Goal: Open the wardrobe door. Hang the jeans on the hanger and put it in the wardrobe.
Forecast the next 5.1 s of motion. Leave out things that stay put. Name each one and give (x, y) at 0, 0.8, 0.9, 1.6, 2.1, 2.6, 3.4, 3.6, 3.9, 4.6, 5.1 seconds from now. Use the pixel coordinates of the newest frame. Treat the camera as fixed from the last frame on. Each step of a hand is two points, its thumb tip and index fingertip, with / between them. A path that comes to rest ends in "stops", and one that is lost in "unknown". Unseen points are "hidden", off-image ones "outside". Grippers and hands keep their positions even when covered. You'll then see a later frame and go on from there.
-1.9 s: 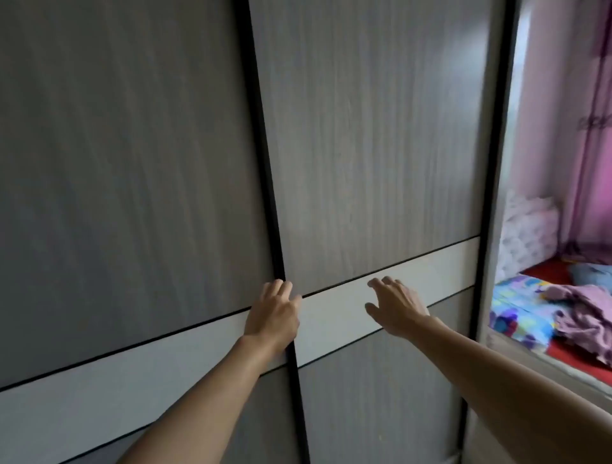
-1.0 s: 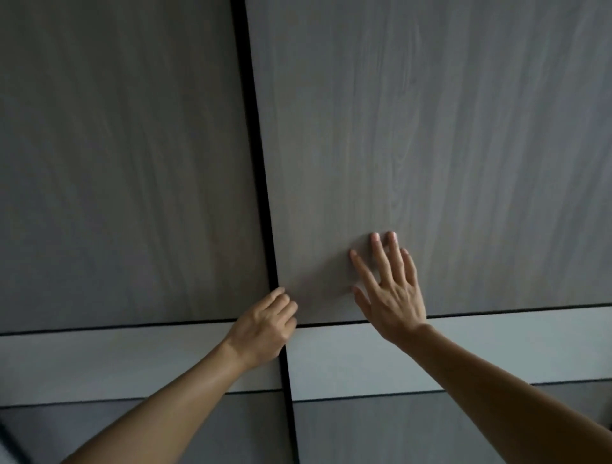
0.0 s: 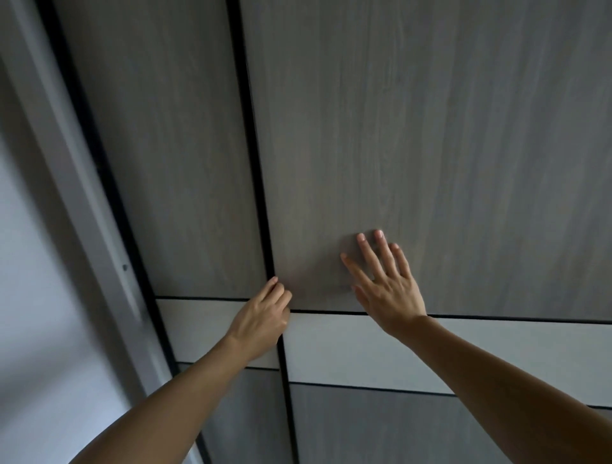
grey sliding wardrobe door with white stripe: (445, 239) (340, 233) (342, 237) (365, 253) (365, 253) (365, 253) hidden hidden hidden hidden hidden
left hand: (270, 315)/(268, 319) (139, 324)/(135, 323) (130, 326)/(126, 327) (182, 346)/(181, 342) outside/(443, 455) outside unknown
right hand: (358, 283)/(349, 251) (244, 285)/(230, 260) (237, 285)/(223, 260) (287, 334)/(291, 323) outside unknown

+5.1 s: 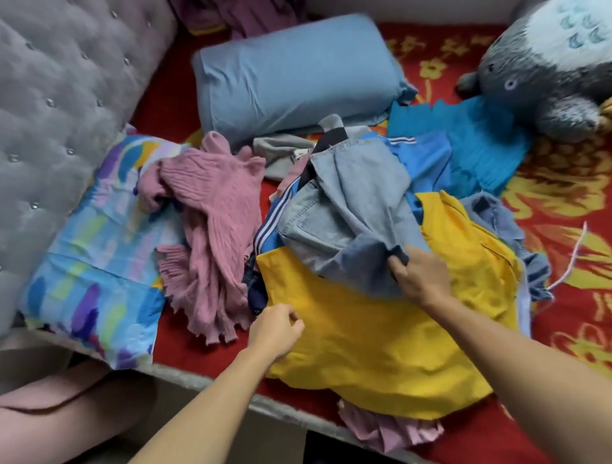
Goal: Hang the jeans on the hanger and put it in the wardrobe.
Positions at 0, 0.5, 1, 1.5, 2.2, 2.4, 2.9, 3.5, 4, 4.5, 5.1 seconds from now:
light blue ripped jeans: (352, 215) (415, 256) (404, 284) (435, 284) (411, 265) (387, 263) (373, 312) (413, 313) (414, 269) (386, 261) (404, 248)
left hand: (300, 319)/(298, 322) (356, 232)/(357, 238) (307, 322)/(301, 321) (364, 299)/(374, 294) (336, 239)/(341, 247) (313, 245)/(319, 253) (292, 249)/(292, 254) (373, 288)/(342, 261) (324, 251)/(310, 275) (339, 303)/(335, 294) (377, 256)/(348, 243)
right hand: (391, 256)/(404, 268) (492, 328)/(495, 331) (389, 338)/(390, 340) (523, 307)/(524, 304) (427, 293)/(431, 280) (425, 327)/(432, 313) (420, 316)/(434, 318) (574, 285)/(578, 273) (586, 229)/(593, 218) (407, 300)/(408, 261) (514, 126)/(509, 138)

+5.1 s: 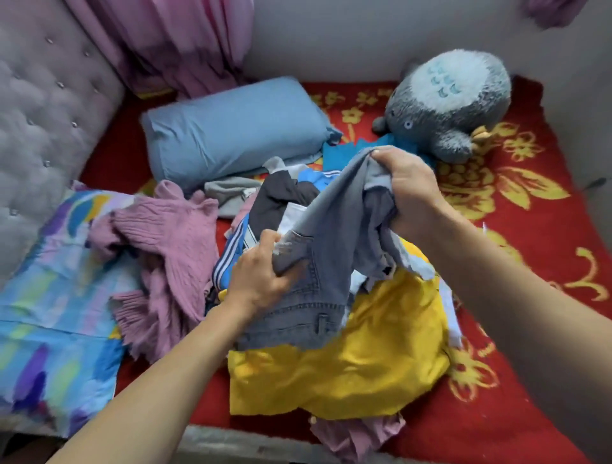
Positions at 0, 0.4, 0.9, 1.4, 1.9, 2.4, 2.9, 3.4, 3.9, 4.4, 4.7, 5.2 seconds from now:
light blue ripped jeans: (330, 254) (338, 224) (286, 299) (340, 297) outside hidden outside (313, 325) (329, 307) (358, 325) (352, 310) (282, 309)
left hand: (303, 258)/(282, 253) (253, 180)/(266, 195) (219, 201)/(238, 213) (318, 423)/(298, 341) (44, 409)/(25, 416) unknown
right hand: (368, 155)/(362, 163) (442, 162)/(437, 169) (304, 253)/(306, 264) (351, 210)/(307, 229) (462, 411)/(373, 398) unknown

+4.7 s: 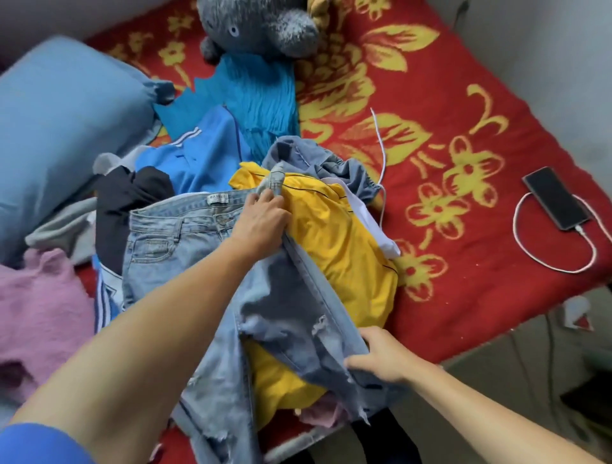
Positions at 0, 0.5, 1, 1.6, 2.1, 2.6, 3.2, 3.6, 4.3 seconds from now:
light blue ripped jeans: (258, 301) (177, 351) (198, 337) (201, 351) (190, 355) (190, 344) (132, 375) outside hidden
left hand: (277, 225)/(285, 225) (105, 270)/(120, 258) (175, 395)/(166, 388) (158, 444)/(162, 436) (156, 335)/(157, 332) (146, 322)/(134, 318) (57, 330)/(54, 327) outside unknown
right hand: (346, 366)/(348, 357) (147, 458)/(150, 446) (287, 447)/(289, 429) outside (201, 306)/(232, 294) (226, 300)/(243, 288) (133, 287)/(126, 271) outside unknown

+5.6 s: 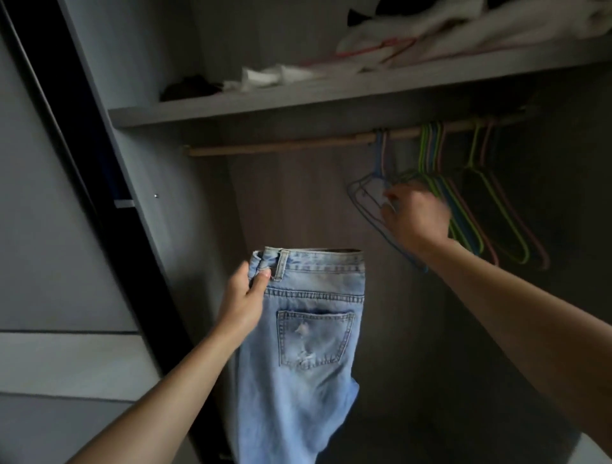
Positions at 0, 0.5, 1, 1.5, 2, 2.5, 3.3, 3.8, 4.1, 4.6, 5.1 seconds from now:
light blue ripped jeans: (298, 354) (298, 323) (303, 309) (278, 329) (280, 347) (314, 345) (313, 364) (256, 410) (297, 408) (325, 368) (281, 369)
blue wire hanger: (381, 206) (375, 196) (281, 218) (269, 258) (267, 303) (275, 349) (219, 354) (217, 340) (206, 351) (222, 320) (265, 290)
left hand: (267, 268)/(271, 267) (276, 250)/(275, 246) (275, 235)/(277, 228) (254, 257)/(252, 248) (251, 254)/(256, 260) (234, 294)/(233, 309) (216, 277)/(241, 297) (229, 272)/(255, 285) (213, 304)/(223, 302) (229, 284)/(234, 287) (272, 260)/(269, 260)
right hand: (383, 204)/(385, 194) (391, 196)/(395, 195) (344, 232)/(340, 225) (320, 285)/(317, 279) (299, 285)/(312, 252) (317, 252)/(316, 266) (391, 346)/(392, 349) (294, 326)/(307, 337) (296, 312)/(295, 317) (338, 299)/(330, 304) (336, 288)/(344, 257)

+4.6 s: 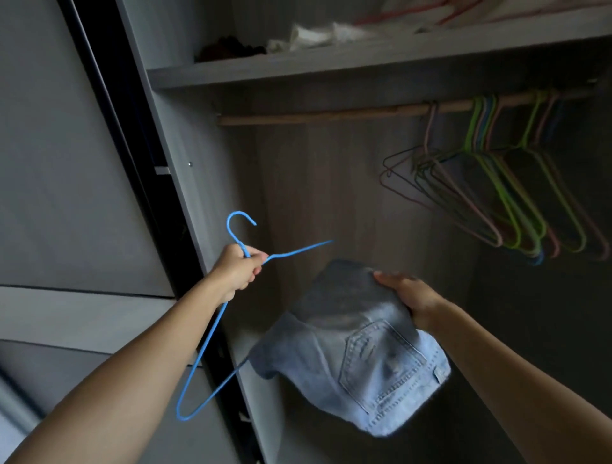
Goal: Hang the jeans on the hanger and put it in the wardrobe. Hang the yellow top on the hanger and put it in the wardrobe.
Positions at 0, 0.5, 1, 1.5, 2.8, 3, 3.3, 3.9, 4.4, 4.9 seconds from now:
light blue ripped jeans: (354, 344) (313, 342) (317, 337) (291, 334) (258, 240) (258, 240) (258, 240) (258, 240) (258, 240) hidden
blue wire hanger: (253, 292) (298, 265) (263, 250) (273, 240) (244, 181) (244, 181) (244, 181) (244, 181) (244, 181) hidden
pink wire hanger: (442, 189) (442, 189) (442, 189) (442, 189) (442, 189) (442, 189) (424, 188) (420, 169) (442, 268) outside
left hand: (262, 257)/(267, 260) (310, 234)/(307, 234) (243, 230)/(252, 237) (261, 217)/(268, 221) (287, 164)/(291, 161) (329, 186)/(329, 187) (360, 201)/(361, 201) (342, 206)/(344, 208) (360, 273)/(360, 274) outside
right hand: (372, 277)/(364, 282) (370, 266)/(380, 235) (336, 224)/(354, 210) (311, 250)/(321, 231) (373, 179)/(374, 173) (441, 164)/(449, 155) (440, 168)/(449, 159) (424, 155)/(437, 159) (475, 272)/(479, 260) unknown

